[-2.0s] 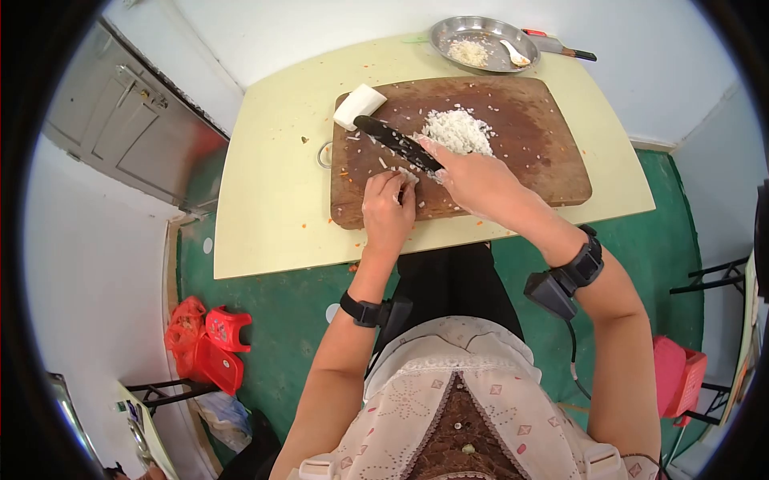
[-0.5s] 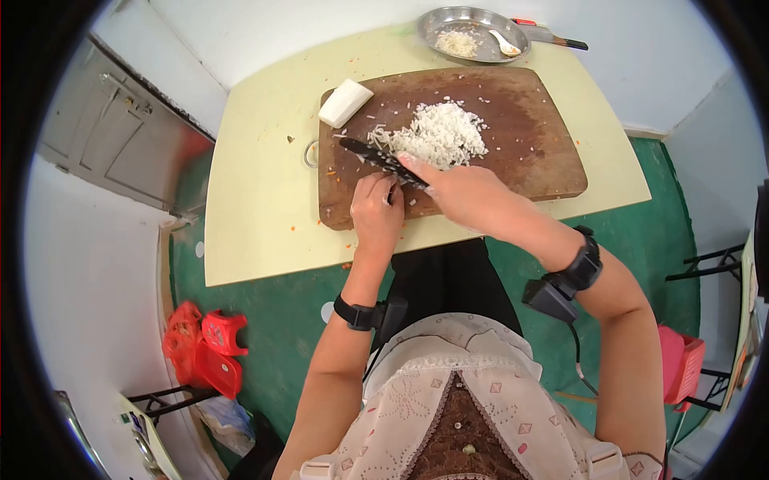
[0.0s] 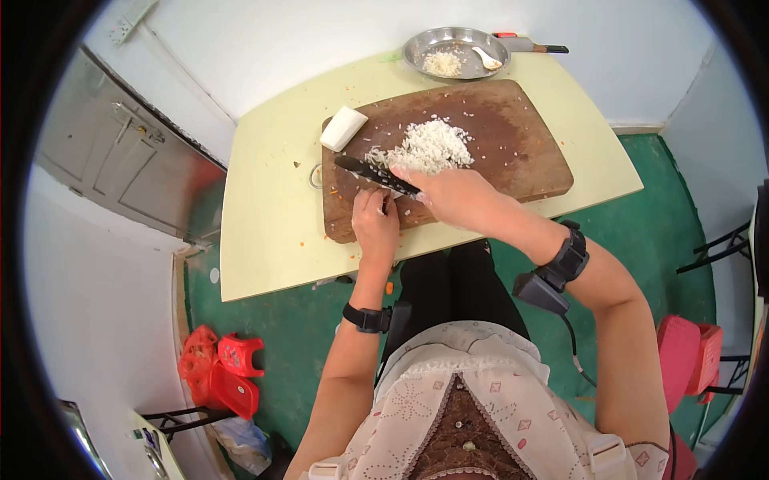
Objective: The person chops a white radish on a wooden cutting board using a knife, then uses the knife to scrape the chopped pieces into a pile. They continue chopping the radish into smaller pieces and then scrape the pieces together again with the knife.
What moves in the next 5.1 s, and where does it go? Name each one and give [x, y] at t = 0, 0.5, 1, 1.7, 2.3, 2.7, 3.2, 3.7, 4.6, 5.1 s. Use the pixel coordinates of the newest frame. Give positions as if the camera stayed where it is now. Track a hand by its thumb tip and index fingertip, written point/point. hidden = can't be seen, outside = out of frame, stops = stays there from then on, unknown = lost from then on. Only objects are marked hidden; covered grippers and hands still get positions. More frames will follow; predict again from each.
left hand: [387, 198]/[386, 194] [388, 199]/[388, 194] [385, 196]/[381, 188] [386, 197]/[385, 192] [387, 199]/[385, 194] [385, 198]/[385, 193] [374, 197]/[372, 188] [382, 203]/[380, 198] [382, 196]/[382, 188] [368, 200]/[368, 194]
right hand: [431, 194]/[398, 167] [415, 196]/[380, 169] [429, 192]/[414, 162] [418, 198]/[403, 171] [434, 201]/[407, 171] [439, 201]/[405, 171] [424, 186]/[403, 160] [434, 203]/[399, 177] [422, 191]/[395, 163] [431, 200]/[420, 175]

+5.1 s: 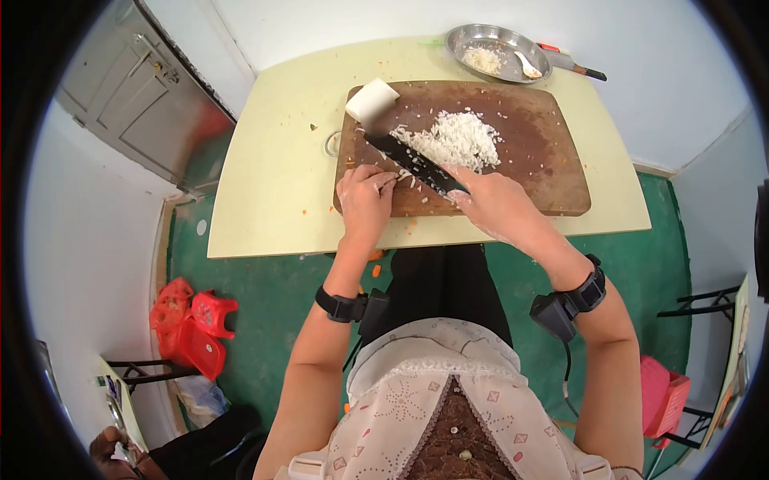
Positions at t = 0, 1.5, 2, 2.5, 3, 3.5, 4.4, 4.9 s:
black kitchen knife: [423, 169] [409, 159] [409, 153] [401, 157] [399, 154] [411, 145] [402, 158] [399, 149]
left hand: [386, 179]/[387, 173] [402, 182]/[398, 174] [403, 178]/[398, 174] [397, 177]/[395, 177] [398, 178]/[396, 177] [385, 173]/[383, 162] [392, 179]/[393, 174] [394, 182]/[393, 178]
right hand: [458, 193]/[450, 165] [446, 190]/[431, 154] [442, 184]/[426, 147] [436, 186]/[420, 151] [437, 184]/[416, 150] [443, 177]/[435, 140] [442, 186]/[422, 153] [437, 180]/[418, 150]

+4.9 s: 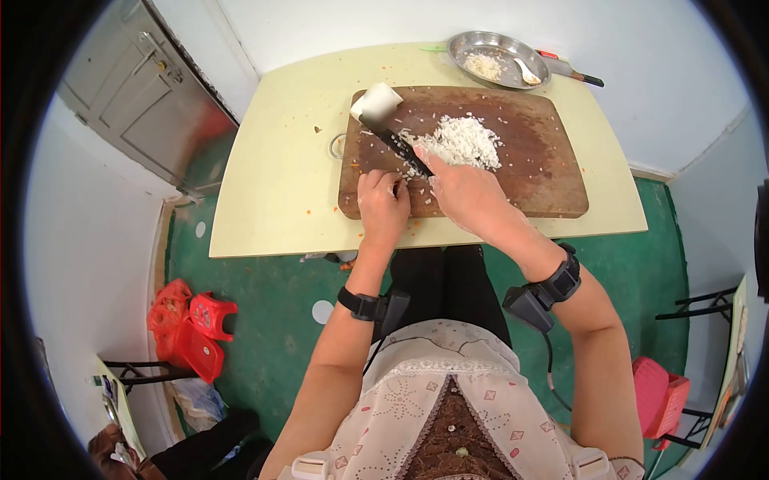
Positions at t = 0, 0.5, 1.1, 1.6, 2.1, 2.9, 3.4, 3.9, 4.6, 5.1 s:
black kitchen knife: [405, 151] [417, 152] [413, 154] [408, 155] [444, 148] [450, 145] [413, 154] [411, 144] [406, 149] [401, 149]
left hand: [398, 184]/[398, 180] [399, 172]/[393, 156] [393, 177]/[395, 168] [390, 177]/[391, 171] [432, 209]/[434, 194] [420, 185]/[425, 179] [407, 180]/[404, 173] [409, 179]/[407, 176] stops
right hand: [442, 182]/[423, 152] [451, 181]/[436, 148] [445, 183]/[429, 150] [437, 182]/[422, 150] [472, 176]/[462, 143] [479, 175]/[470, 142] [443, 187]/[431, 150] [441, 180]/[430, 144] [443, 179]/[426, 150] [439, 186]/[421, 153]

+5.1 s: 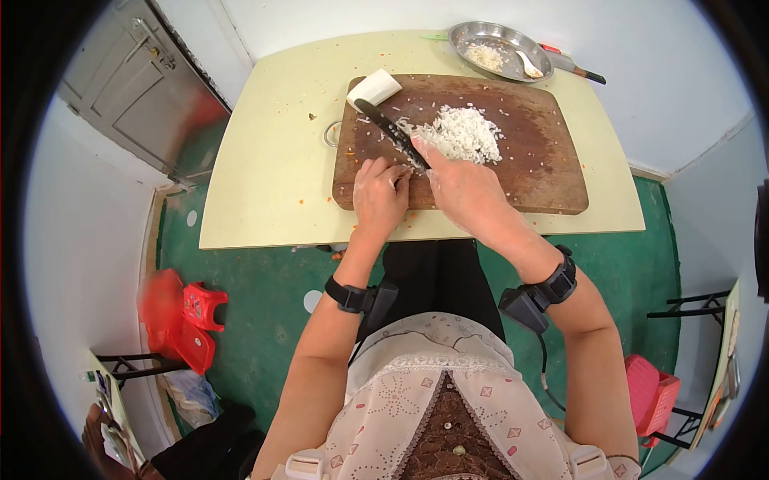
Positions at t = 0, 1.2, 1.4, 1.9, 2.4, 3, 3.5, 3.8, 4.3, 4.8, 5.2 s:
black kitchen knife: [400, 138] [477, 135] [432, 143] [403, 136] stops
left hand: [403, 174]/[403, 171] [390, 162]/[399, 134] [392, 165]/[383, 129] [392, 163]/[392, 160] [393, 164]/[392, 160] [390, 163]/[386, 153] [390, 163]/[387, 155] [388, 162]/[387, 158] [388, 165]/[389, 158] [388, 165]/[382, 149] [387, 165]/[379, 150]
right hand: [439, 178]/[421, 143] [493, 172]/[493, 144] [458, 178]/[453, 140] [434, 171]/[417, 139] stops

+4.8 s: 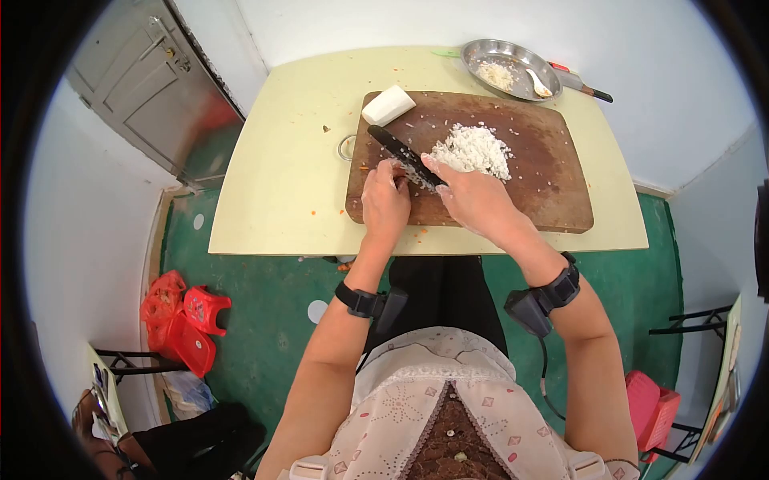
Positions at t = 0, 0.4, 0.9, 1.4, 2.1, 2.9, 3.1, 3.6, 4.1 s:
black kitchen knife: [411, 160] [413, 157] [422, 147] [413, 161] [411, 158] [428, 164] [442, 158] [513, 117] [513, 137]
left hand: [401, 181]/[396, 165] [400, 181]/[393, 166] [405, 173]/[400, 169] [402, 175]/[398, 170] [386, 170]/[375, 155] [391, 186]/[391, 181] [408, 176]/[410, 172] [452, 173]/[426, 144] [472, 187]/[426, 139]
right hand: [443, 189]/[429, 158] [445, 188]/[431, 156] [455, 187]/[442, 149] [443, 192]/[428, 157] [443, 188]/[429, 156] [455, 195]/[448, 166] [477, 190]/[473, 160] [533, 156]/[539, 153] [531, 161]/[541, 163]

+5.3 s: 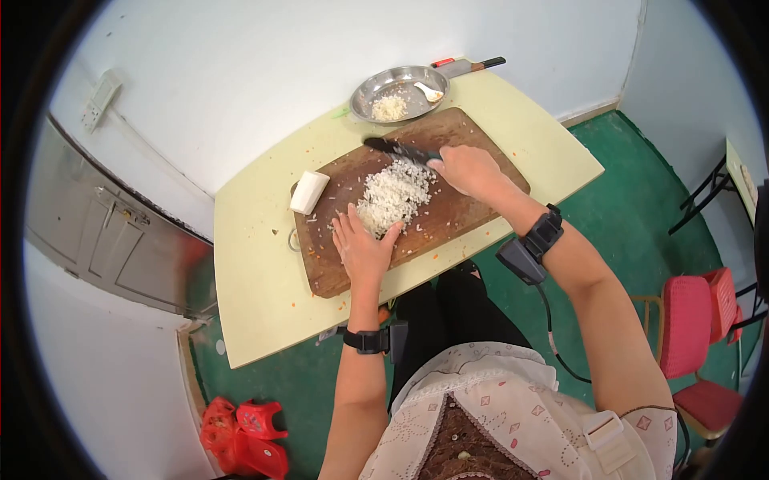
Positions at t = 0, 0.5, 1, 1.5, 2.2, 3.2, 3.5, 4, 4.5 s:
black kitchen knife: [411, 152] [404, 153] [395, 165] [395, 176] [399, 169] [399, 152] [401, 151] [404, 159] [398, 163]
right hand: [433, 165]/[451, 170] [428, 167]/[447, 170] [419, 174]/[440, 176] [421, 184]/[441, 185] [424, 177]/[443, 177] [427, 166]/[444, 167] [428, 164]/[445, 164] [428, 169]/[445, 169] [421, 172]/[439, 172]

